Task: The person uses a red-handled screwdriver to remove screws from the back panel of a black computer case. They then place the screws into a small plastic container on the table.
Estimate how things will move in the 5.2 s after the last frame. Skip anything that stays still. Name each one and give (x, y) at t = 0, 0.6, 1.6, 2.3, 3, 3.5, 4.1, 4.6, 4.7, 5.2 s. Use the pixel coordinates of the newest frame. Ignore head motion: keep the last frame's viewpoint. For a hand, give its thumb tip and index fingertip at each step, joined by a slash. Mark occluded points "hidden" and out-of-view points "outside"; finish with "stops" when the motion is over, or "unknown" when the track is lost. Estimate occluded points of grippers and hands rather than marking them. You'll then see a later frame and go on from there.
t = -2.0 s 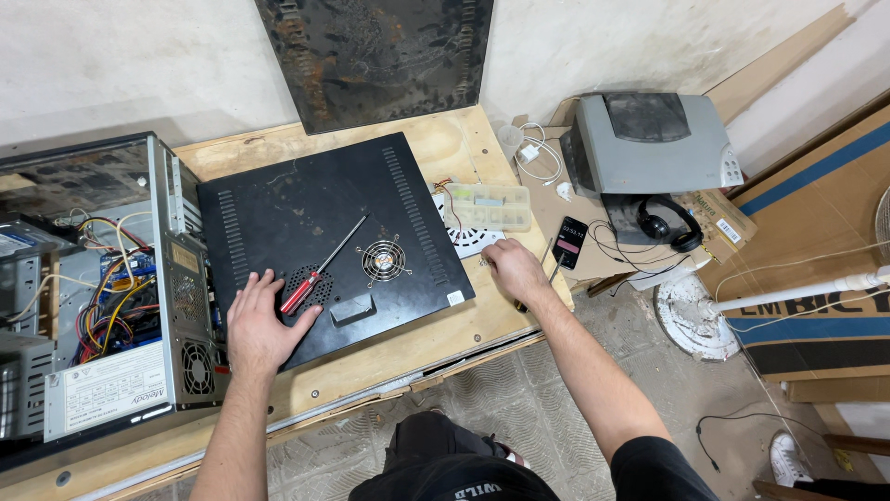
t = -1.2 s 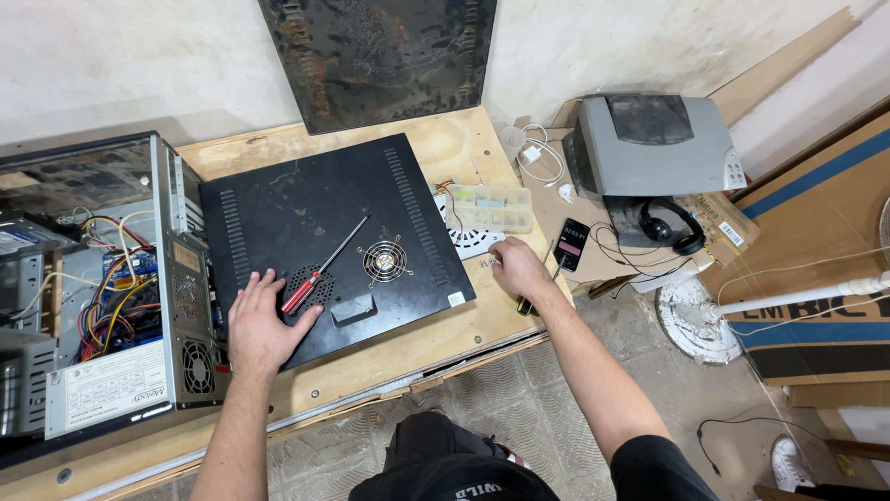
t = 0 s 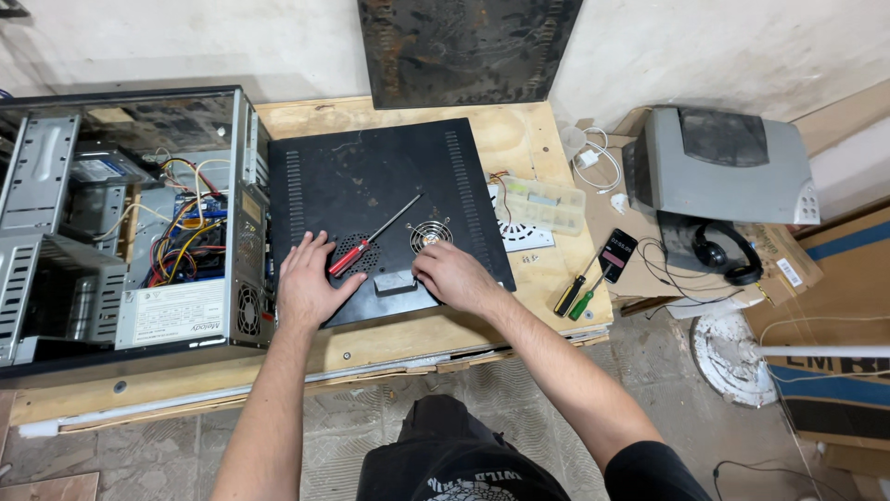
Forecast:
right hand: (420, 277)/(420, 276) (406, 278)/(412, 276) (546, 260)/(542, 254) (530, 250)/(520, 251) (537, 253)/(529, 247) (549, 251)/(541, 245) (543, 260)/(540, 257) (547, 257)/(541, 251) (544, 259)/(539, 252) (540, 266)/(537, 260)

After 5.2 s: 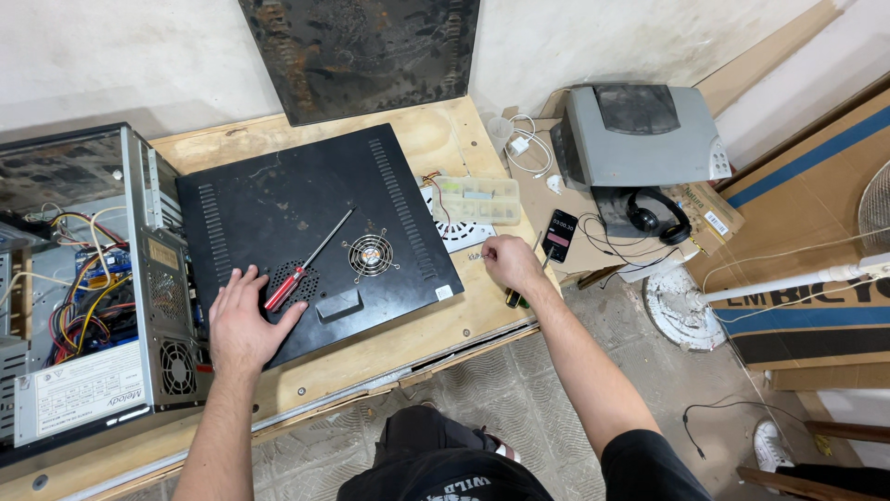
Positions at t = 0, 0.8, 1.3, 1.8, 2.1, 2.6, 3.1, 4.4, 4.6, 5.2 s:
right hand: (487, 261)/(483, 256) (483, 265)/(477, 253) (480, 262)/(479, 253) (486, 264)/(479, 251) (486, 265)/(482, 254) (488, 262)/(486, 254) (490, 260)/(485, 253) (340, 291)/(331, 280) (311, 297)/(302, 278) (290, 285)/(307, 279)

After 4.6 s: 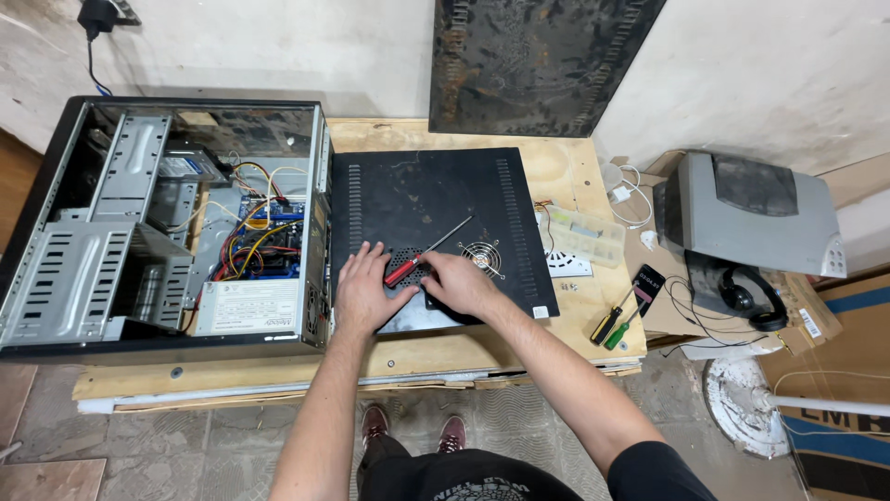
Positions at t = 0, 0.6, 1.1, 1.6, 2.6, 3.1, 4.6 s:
red-handled screwdriver: (421, 256) (436, 246) (575, 303) (594, 318) (583, 324) stops
black case side panel with fan grille: (435, 234) (435, 234) (435, 234) (435, 234) (436, 240) (445, 229) (443, 205)
left hand: (416, 289)/(390, 255) (414, 292)/(394, 257) (418, 290)/(393, 255) (415, 284)/(386, 253) (437, 312)/(415, 267) (419, 296)/(437, 267) (425, 253)/(440, 228)
right hand: (423, 280)/(418, 262) (409, 265)/(421, 264) (542, 319)/(553, 313) (568, 323)/(577, 331) (482, 322)/(474, 291) (485, 307)/(485, 285) (450, 299)/(444, 303)

